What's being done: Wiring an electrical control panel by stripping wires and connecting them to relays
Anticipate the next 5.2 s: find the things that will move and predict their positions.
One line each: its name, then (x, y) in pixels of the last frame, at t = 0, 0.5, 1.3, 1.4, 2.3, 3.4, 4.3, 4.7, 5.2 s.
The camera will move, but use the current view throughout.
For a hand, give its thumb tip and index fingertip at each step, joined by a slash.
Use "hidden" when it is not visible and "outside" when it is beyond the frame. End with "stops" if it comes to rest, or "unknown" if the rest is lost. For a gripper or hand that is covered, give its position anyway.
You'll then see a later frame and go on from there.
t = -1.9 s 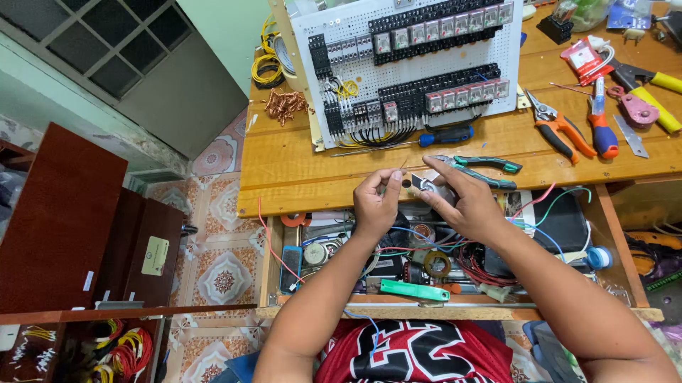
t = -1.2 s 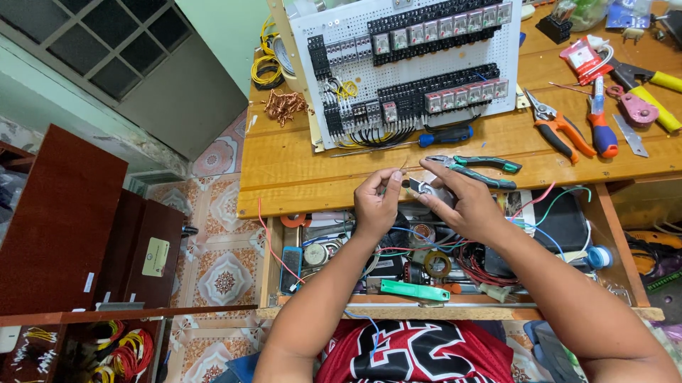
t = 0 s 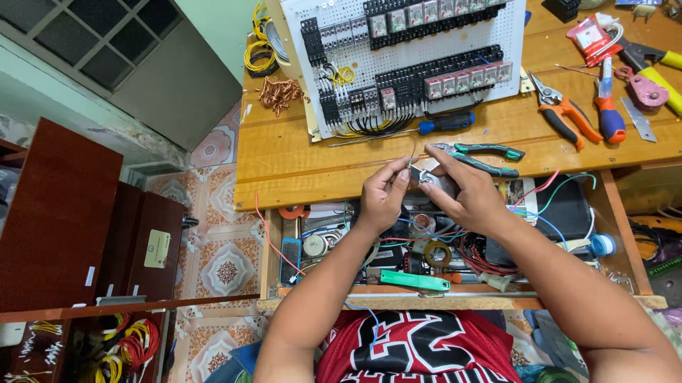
left hand: (406, 172)/(413, 157) (420, 182)/(419, 163) (418, 176)/(419, 165) (419, 175)/(419, 166) (419, 176)/(417, 167) (420, 177)/(416, 165) (418, 175)/(411, 160) (407, 164)/(409, 158) (418, 173)/(413, 161)
right hand: (429, 186)/(429, 148) (429, 187)/(429, 148) (425, 186)/(425, 150) (425, 185)/(425, 150) (429, 185)/(430, 149) (429, 187)/(431, 150) (427, 185)/(429, 149) (423, 185)/(426, 142) (421, 179)/(412, 161)

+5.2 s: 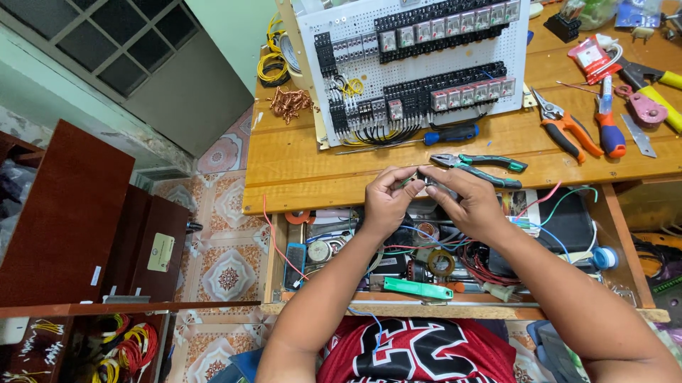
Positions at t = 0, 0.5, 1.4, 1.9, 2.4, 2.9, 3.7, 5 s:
silver utility knife: (445, 190) (451, 185) (451, 219) (459, 225) (483, 190) (485, 163) (483, 161) (484, 157)
thin green wire: (401, 184) (393, 178) (390, 180) (390, 180) (381, 164) (408, 185) (420, 201) (326, 189)
left hand: (424, 181)/(419, 169) (413, 173)/(410, 167) (415, 180)/(412, 172) (412, 179)/(409, 169) (395, 162)/(397, 155) (418, 198)/(418, 189) (408, 199)/(420, 198) (259, 94)/(257, 94)
right hand: (426, 187)/(418, 168) (432, 182)/(424, 161) (434, 193)/(414, 172) (440, 199)/(419, 174) (479, 163)/(474, 134) (485, 156)/(488, 132) (479, 156)/(483, 132) (480, 156)/(481, 137)

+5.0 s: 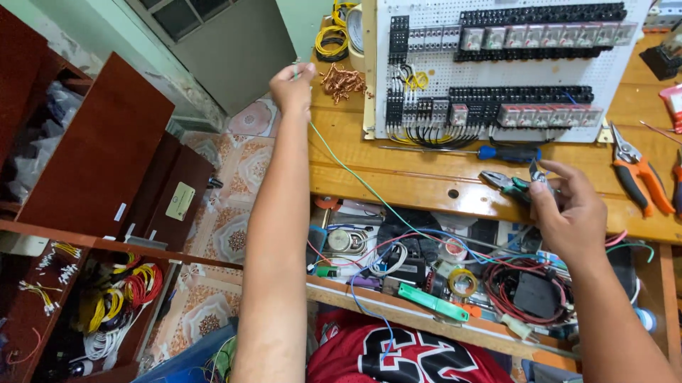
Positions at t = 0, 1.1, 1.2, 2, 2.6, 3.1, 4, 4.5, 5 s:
silver utility knife: (541, 186) (624, 178) (624, 167) (592, 183) (617, 206) stops
thin green wire: (357, 178) (335, 190) (347, 211) (417, 189) (438, 204) (446, 196) (445, 203) (443, 205) (455, 208)
left hand: (313, 66)/(310, 66) (338, 104)/(344, 106) (362, 118)/(369, 121) (436, 182)/(441, 183) (451, 200)/(454, 201) (448, 195)/(450, 194) (444, 191)/(447, 190) (447, 192)/(448, 191) (459, 207)/(462, 197)
right hand: (536, 184)/(542, 163) (600, 179)/(638, 162) (603, 177)/(635, 159) (574, 188)/(580, 171) (457, 212)/(455, 198) (471, 197)/(470, 196) (454, 203)/(453, 200) (447, 204)/(448, 204) (469, 196)/(465, 201)

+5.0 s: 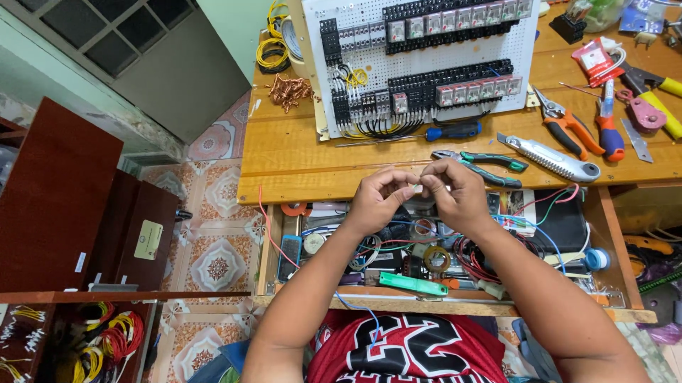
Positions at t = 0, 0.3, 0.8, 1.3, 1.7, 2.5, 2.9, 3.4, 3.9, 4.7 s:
thin green wire: (413, 187) (413, 184) (414, 186) (409, 186) (380, 211) (372, 195) (380, 193) (422, 178) (403, 176) (413, 183)
left hand: (416, 186)/(417, 176) (415, 182)/(418, 174) (416, 187)/(417, 177) (405, 177)/(408, 183) (372, 151)/(374, 159) (221, 108)/(206, 97) (369, 153)/(370, 131) (418, 176)/(421, 170) (417, 173)/(417, 168) (420, 177)/(422, 172)
right hand: (423, 174)/(420, 179) (425, 171)/(420, 174) (425, 171)/(421, 172) (417, 182)/(415, 187) (397, 210)/(397, 213) (413, 184)/(410, 189) (427, 174)/(422, 173) (435, 170)/(430, 169) (435, 168)/(433, 170) (425, 173)/(423, 171)

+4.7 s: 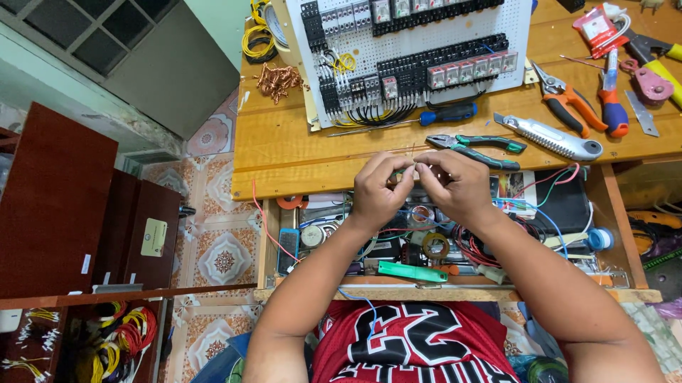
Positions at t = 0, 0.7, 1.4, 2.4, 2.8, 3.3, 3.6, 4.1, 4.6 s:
thin green wire: (405, 173) (408, 171) (404, 173) (390, 169) (390, 173) (396, 173) (395, 172) (399, 177) (388, 182)
left hand: (412, 166)/(414, 161) (413, 167)/(416, 164) (413, 171)/(412, 169) (405, 164)/(407, 161) (408, 169)/(408, 163) (405, 167)/(406, 164) (409, 167)/(411, 164) (400, 164)/(402, 162) (388, 157)/(387, 160)
right hand: (417, 162)/(415, 160) (422, 163)/(418, 159) (421, 160)/(416, 159) (419, 161)/(422, 134) (414, 164)/(410, 160) (414, 166)/(412, 168) (414, 166)/(413, 168) (409, 172)/(409, 173) (400, 186)/(395, 189)

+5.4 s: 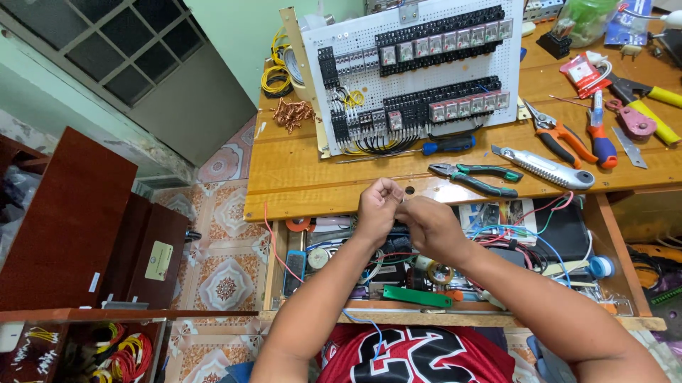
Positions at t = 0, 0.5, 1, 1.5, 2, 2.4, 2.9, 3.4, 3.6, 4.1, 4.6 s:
thin green wire: (399, 207) (397, 201) (407, 206) (408, 205) (394, 204) (398, 211) (408, 213) (416, 217) stops
left hand: (401, 186)/(399, 192) (396, 181)/(396, 183) (408, 190)/(409, 194) (406, 189)/(406, 193) (392, 184)/(394, 190) (392, 188)/(393, 194) (407, 198)/(406, 200) (416, 203)/(413, 201) (414, 206)/(414, 201) (419, 208)/(423, 198) (423, 210)/(422, 214)
right hand: (400, 211)/(396, 217) (398, 207)/(395, 211) (416, 195)/(414, 201) (417, 195)/(413, 197) (419, 192)/(410, 183) (409, 203)/(408, 187) (407, 205)/(406, 198) (428, 185)/(426, 190) (431, 179)/(429, 185) (428, 182)/(426, 188) (429, 183)/(427, 191)

